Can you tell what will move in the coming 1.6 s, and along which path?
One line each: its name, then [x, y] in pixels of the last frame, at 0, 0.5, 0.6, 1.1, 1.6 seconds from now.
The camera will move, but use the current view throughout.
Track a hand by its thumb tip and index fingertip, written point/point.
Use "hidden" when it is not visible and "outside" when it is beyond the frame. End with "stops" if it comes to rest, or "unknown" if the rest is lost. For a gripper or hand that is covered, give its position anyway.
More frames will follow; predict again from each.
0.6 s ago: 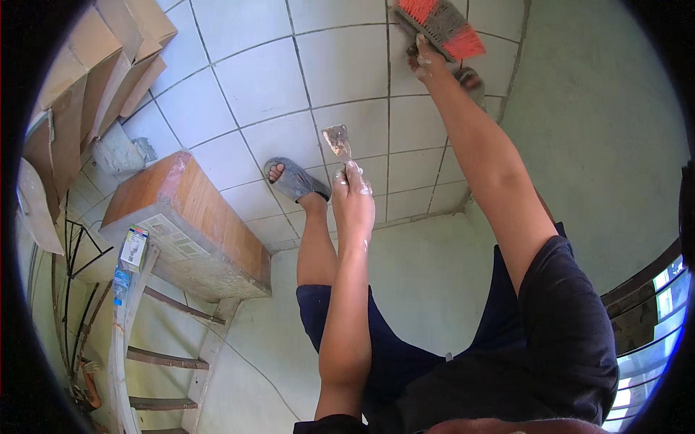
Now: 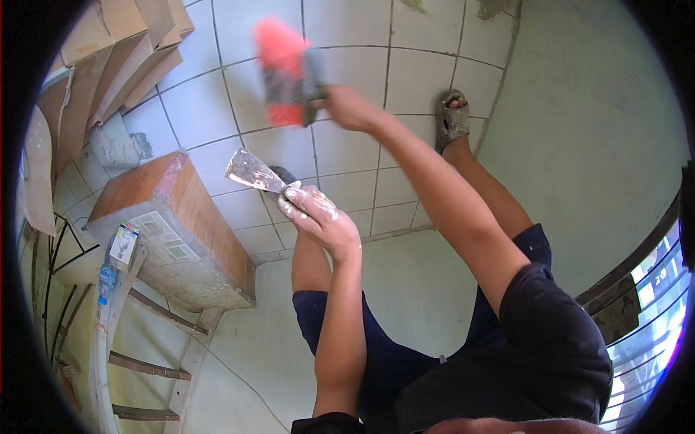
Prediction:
red-bristled hand brush: [289, 76] [345, 29] [405, 11] [254, 124] [392, 4]
metal putty knife: [261, 176] [274, 162] [268, 164] [249, 168] [255, 171]
left hand: [295, 194]/[294, 184] [304, 184]/[318, 182] [296, 186]/[310, 183] [291, 191]/[283, 186] [288, 196]/[293, 184]
right hand: [314, 104]/[319, 103] outside outside [266, 111]/[266, 106] outside

